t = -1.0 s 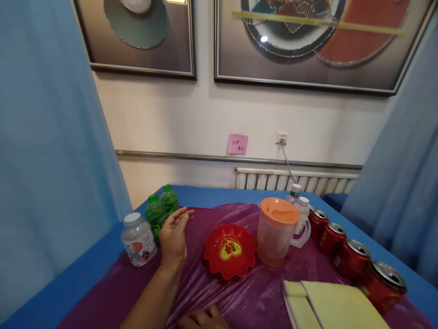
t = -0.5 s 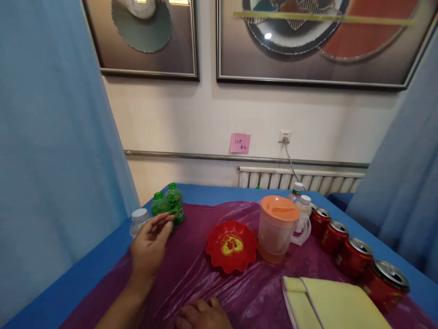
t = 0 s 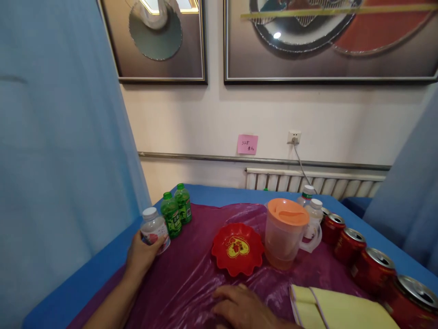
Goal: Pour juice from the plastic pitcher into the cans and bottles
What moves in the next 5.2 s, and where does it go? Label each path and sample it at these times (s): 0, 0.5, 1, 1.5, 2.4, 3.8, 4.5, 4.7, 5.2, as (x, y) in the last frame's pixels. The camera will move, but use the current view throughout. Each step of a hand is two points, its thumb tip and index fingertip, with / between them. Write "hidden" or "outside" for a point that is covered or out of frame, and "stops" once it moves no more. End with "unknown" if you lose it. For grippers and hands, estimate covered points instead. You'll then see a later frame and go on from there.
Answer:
small clear plastic bottle with fruit label: (155, 234) (193, 215) (235, 221) (237, 226) (229, 224) (230, 232) (228, 236) stops
white bottle cap: (149, 213) (192, 201) (254, 238) (258, 247) (260, 266) (266, 292) stops
plastic pitcher with orange lid: (285, 234) (285, 234) (285, 234) (285, 234) (285, 234) (285, 229) (284, 211) (280, 209) (275, 204)
left hand: (166, 233)/(154, 229) (199, 223)/(186, 210) (228, 231)/(233, 218) (229, 237)/(237, 226) (232, 235)/(225, 217) (234, 241)/(230, 222) (235, 244)/(230, 223) (235, 246)/(230, 224) (235, 248)/(231, 226)
right hand: outside/(210, 315) (249, 278)/(241, 268) (255, 254)/(261, 236) (257, 256)/(256, 246) (262, 275)/(262, 261) (308, 212)/(308, 225) (277, 179)/(296, 190) (270, 177)/(290, 188) (259, 176)/(280, 182)

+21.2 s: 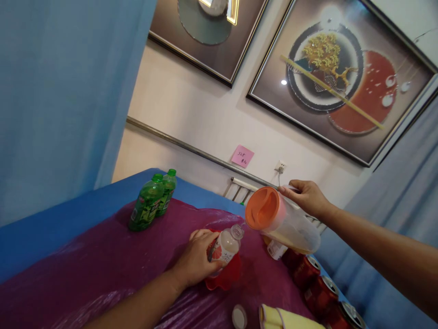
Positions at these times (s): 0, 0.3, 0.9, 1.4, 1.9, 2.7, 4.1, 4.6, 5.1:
small clear plastic bottle with fruit label: (225, 249) (225, 248) (225, 248) (225, 249) (225, 249) (225, 249) (221, 240) stops
white bottle cap: (239, 317) (239, 317) (239, 317) (239, 317) (239, 317) (239, 317) (239, 317) (239, 311) (233, 297)
plastic pitcher with orange lid: (282, 220) (282, 221) (283, 222) (282, 223) (282, 223) (280, 224) (268, 246) (269, 242) (269, 242)
left hand: (221, 266)/(224, 238) (221, 265)/(224, 239) (220, 266)/(223, 239) (221, 267)/(223, 238) (220, 266)/(223, 239) (220, 266)/(223, 237) (222, 249)/(219, 228) (220, 248)/(217, 227) (219, 246)/(216, 226)
right hand: (278, 189)/(298, 197) (278, 189)/(298, 197) (278, 191)/(299, 198) (277, 192)/(298, 199) (277, 191)/(298, 199) (276, 193)/(296, 201) (297, 237)/(292, 252) outside/(243, 299) (237, 311)/(231, 288)

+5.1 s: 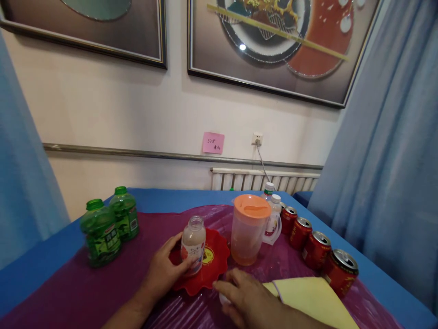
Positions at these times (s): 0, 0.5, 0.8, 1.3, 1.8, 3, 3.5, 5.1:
small clear plastic bottle with fruit label: (193, 247) (199, 255) (202, 258) (206, 260) (206, 260) stops
white bottle cap: (224, 297) (216, 239) (214, 253) (219, 260) (219, 258) (216, 256) (215, 258) (211, 248)
left hand: (193, 256)/(188, 234) (200, 267)/(199, 240) (203, 277)/(200, 245) (207, 279)/(206, 246) (206, 279)/(205, 246) (205, 277)/(204, 247) (205, 278)/(204, 245) (200, 277)/(197, 243)
right hand: (225, 314)/(215, 294) (211, 248)/(219, 239) (212, 265)/(214, 243) (208, 275)/(221, 249) (212, 272)/(220, 246) (216, 263)/(216, 246) (216, 267)/(216, 249) (203, 276)/(220, 236)

